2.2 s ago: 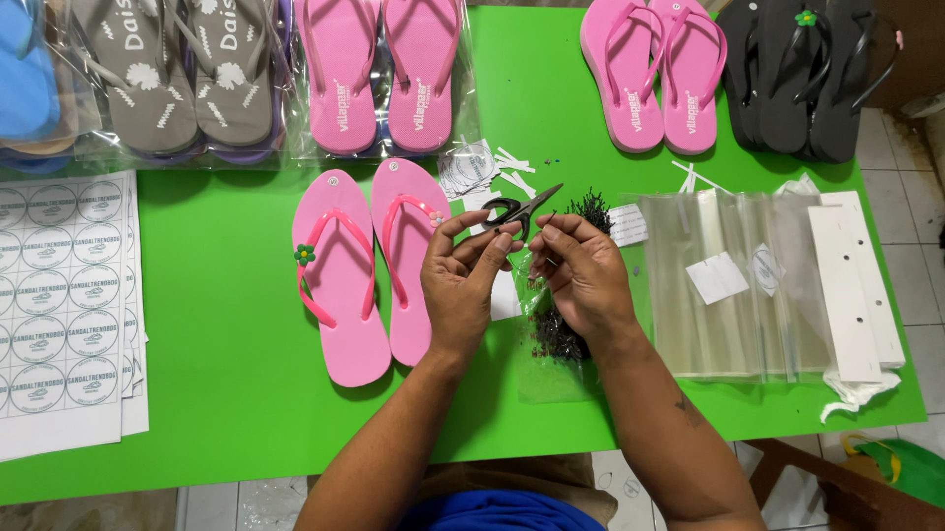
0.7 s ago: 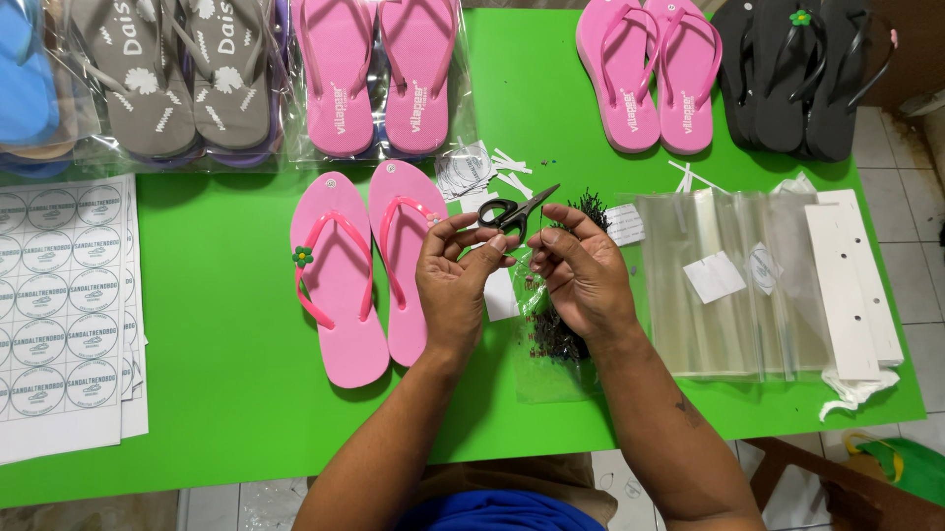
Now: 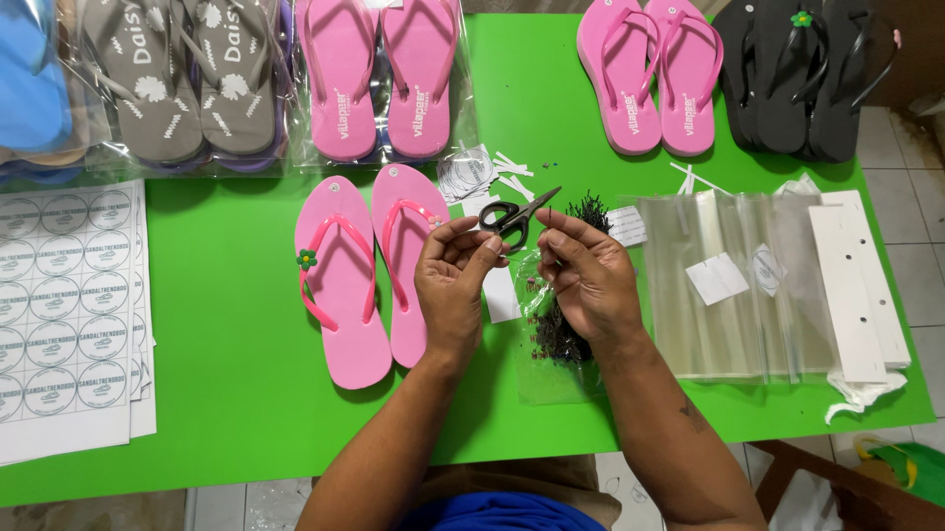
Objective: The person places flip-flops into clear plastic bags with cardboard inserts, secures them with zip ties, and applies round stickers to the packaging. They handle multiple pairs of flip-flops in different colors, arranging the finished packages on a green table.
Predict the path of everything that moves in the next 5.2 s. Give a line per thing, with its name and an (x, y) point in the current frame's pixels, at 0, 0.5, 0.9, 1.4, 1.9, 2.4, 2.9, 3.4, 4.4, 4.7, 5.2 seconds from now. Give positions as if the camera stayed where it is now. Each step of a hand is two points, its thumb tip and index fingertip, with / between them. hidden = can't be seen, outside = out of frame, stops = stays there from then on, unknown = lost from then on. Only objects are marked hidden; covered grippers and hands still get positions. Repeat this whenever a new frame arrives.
thin black zip tie: (521, 246) (539, 233) (517, 248) (495, 214) (485, 235) (473, 235) (440, 239) (426, 241) (404, 264) (383, 275) (361, 265)
left hand: (491, 242)/(476, 220) (431, 231)/(415, 215) (315, 268)/(317, 257) (354, 270)/(338, 265) (352, 272)/(332, 272) (334, 264)/(316, 249) (354, 277)/(337, 250) (356, 276)/(342, 248) (335, 267)/(323, 262) (329, 265)/(318, 259) (336, 269)/(327, 259)
right hand: (556, 237)/(546, 216) (560, 219)/(556, 215) (556, 233)/(552, 232) (518, 204)/(519, 203) (530, 219)/(532, 220) (522, 224)/(525, 225) (484, 233)/(487, 235) (465, 245)/(463, 247) (423, 266)/(428, 265) (402, 281)/(406, 275) (378, 258)/(380, 257)

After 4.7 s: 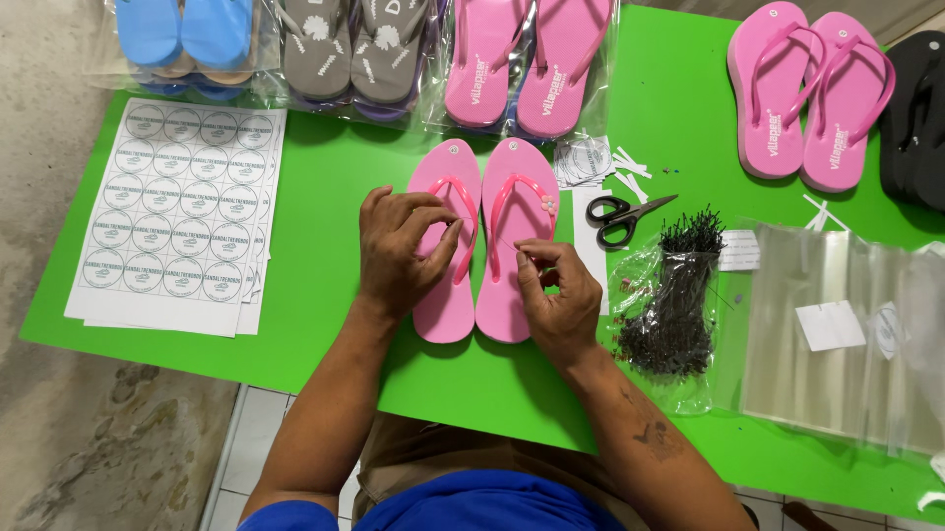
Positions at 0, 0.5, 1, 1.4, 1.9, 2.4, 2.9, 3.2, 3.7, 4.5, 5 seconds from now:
thin black zip tie: (505, 246) (482, 233) (481, 230) (484, 231) (487, 233) stops
left hand: (455, 226)/(448, 219) (459, 232)/(456, 220) (466, 231)/(463, 219) (470, 233)/(474, 224) (476, 237)/(478, 227) (470, 233)/(471, 227) (473, 235)/(472, 233) (474, 235)/(473, 234) (475, 236)/(473, 232) stops
right hand: (522, 256)/(526, 250) (500, 230)/(501, 230) (499, 240)/(503, 232) (494, 242)/(495, 237) (495, 244)/(496, 242) (493, 243)/(495, 237) (492, 243)/(492, 237) (492, 245)/(493, 238) (492, 244)/(493, 237) (495, 242)/(497, 232) (496, 242)/(499, 239)

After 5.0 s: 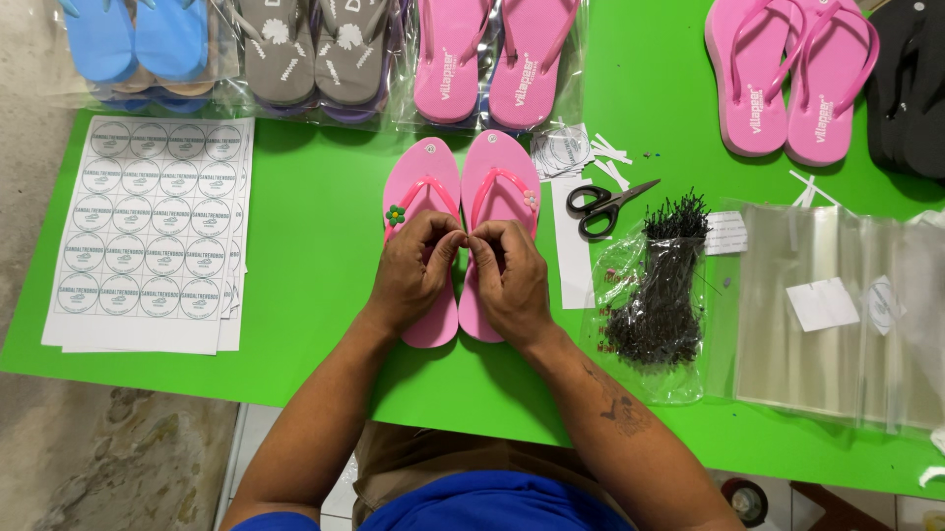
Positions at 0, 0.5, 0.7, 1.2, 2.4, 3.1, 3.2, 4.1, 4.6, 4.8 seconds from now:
left hand: (460, 235)/(456, 232) (462, 235)/(458, 232) (458, 233)/(454, 232) (452, 231)/(452, 226) (456, 236)/(452, 231) (458, 238)/(455, 230) (458, 239)/(457, 231) (422, 216)/(407, 199) (397, 212)/(379, 195) (406, 217)/(391, 195)
right hand: (473, 240)/(477, 236) (472, 238)/(477, 237) (471, 237)/(474, 233) (469, 239)/(469, 235) (469, 243)/(472, 238) (468, 242)/(470, 236) (471, 240)/(475, 227) (491, 231)/(509, 213) (524, 229)/(535, 203) (509, 229)/(525, 202)

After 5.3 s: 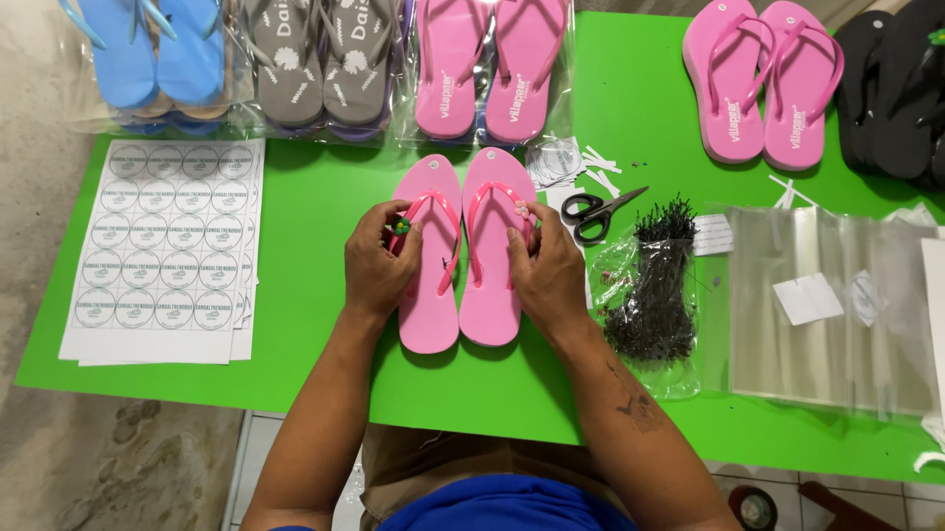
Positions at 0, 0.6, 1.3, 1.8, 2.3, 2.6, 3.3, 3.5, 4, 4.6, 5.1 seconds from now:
pink flip-flop with green flower: (428, 254) (433, 243) (433, 223) (430, 225) (439, 168) (466, 125) stops
pink flip-flop with pale pink flower: (495, 246) (504, 234) (503, 222) (500, 225) (513, 176) (547, 130) stops
clear plastic bag with white header: (827, 307) (827, 307) (827, 307) (827, 307) (827, 307) (827, 307) (827, 307) (827, 307) (837, 308) (843, 307) (753, 308)
left hand: (420, 224)/(408, 205) (417, 220)/(406, 206) (414, 226)/(395, 188) (407, 223)/(401, 210) (412, 178)/(405, 167) (446, 129)/(437, 114) (665, 300)/(683, 285) (700, 345)/(723, 330) (735, 336)/(747, 318) (828, 299)/(811, 312) (676, 334)/(672, 342)
right hand: (513, 234)/(528, 208) (528, 218)/(539, 202) (519, 224)/(551, 202) (524, 228)/(538, 223) (550, 194)/(559, 186) (574, 156)/(594, 136) (705, 381)/(758, 316) (722, 383)/(749, 333) (813, 359)/(813, 358) (771, 432)/(779, 408) (904, 379)/(904, 369)

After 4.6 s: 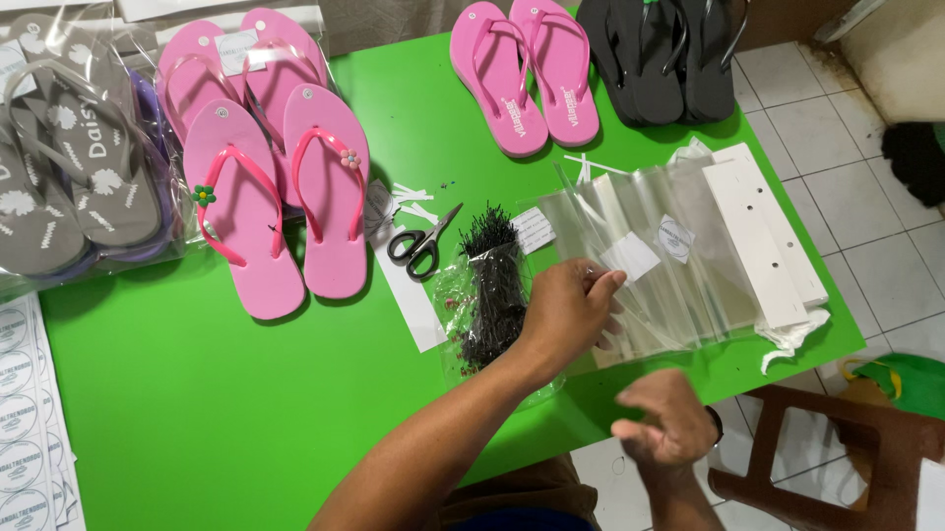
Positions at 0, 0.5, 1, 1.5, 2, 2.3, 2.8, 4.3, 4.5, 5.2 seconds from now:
pink flip-flop with green flower: (242, 211) (242, 211) (242, 211) (242, 211) (242, 211) (242, 211) (239, 205) (260, 171) (248, 168) (249, 163)
pink flip-flop with pale pink flower: (329, 192) (329, 192) (329, 192) (329, 192) (329, 192) (329, 192) (329, 192) (354, 136) (358, 145) (354, 155)
clear plastic bag with white header: (654, 265) (584, 293) (274, 370) (221, 419) (234, 418) (221, 421) (231, 413) stops
left hand: (625, 275)/(621, 287) (498, 364)/(501, 370) (55, 470)/(67, 468) (333, 388)/(290, 333) (182, 374)/(117, 332) (195, 308)/(136, 292) (254, 251)/(227, 259) (296, 262)/(284, 240) (304, 260)/(285, 241) (317, 263)/(299, 249)
right hand: (613, 419)/(624, 384) (714, 314)/(714, 304) (438, 390)/(448, 411) (340, 399)/(360, 416) (348, 403)/(370, 423) (338, 400)/(358, 417) (349, 281)/(378, 236) (378, 218)/(370, 216) stops

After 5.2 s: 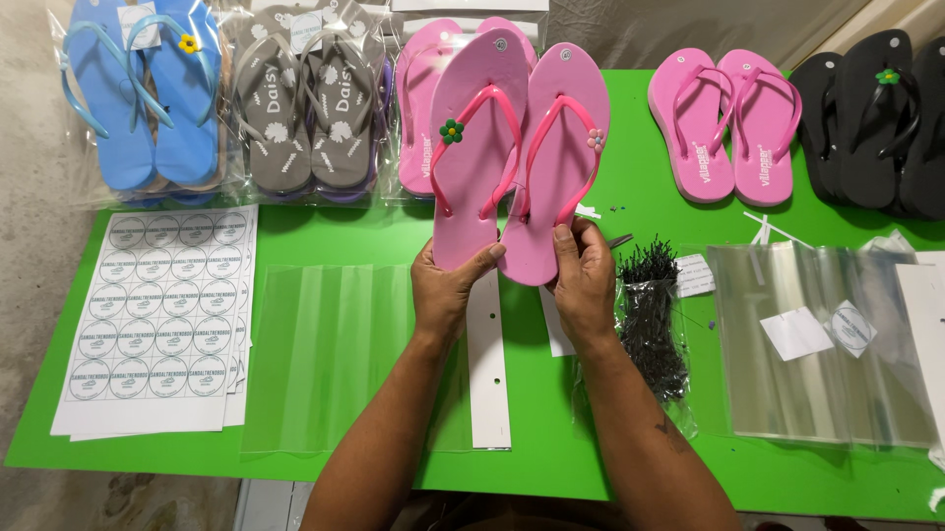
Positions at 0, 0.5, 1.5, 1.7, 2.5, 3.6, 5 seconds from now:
pink flip-flop with green flower: (475, 152) (471, 156) (545, 216) (562, 242) (573, 252) (662, 188) (658, 191)
pink flip-flop with pale pink flower: (557, 164) (555, 164) (598, 277) (594, 312) (595, 323) (637, 272) (634, 272)
clear plastic bag with white header: (376, 357) (376, 357) (376, 357) (376, 357) (376, 357) (382, 358) (382, 335)
left hand: (499, 248)/(485, 232) (494, 247)/(482, 232) (495, 302)/(501, 268) (499, 317)/(507, 284) (505, 327)/(511, 295) (514, 337)/(490, 284) (504, 344)/(513, 276)
right hand: (561, 226)/(546, 223) (561, 227)/(545, 222) (703, 210)/(661, 212) (675, 225)/(652, 222) (667, 238)/(655, 242) (748, 223)/(737, 208) (746, 225)/(734, 209)

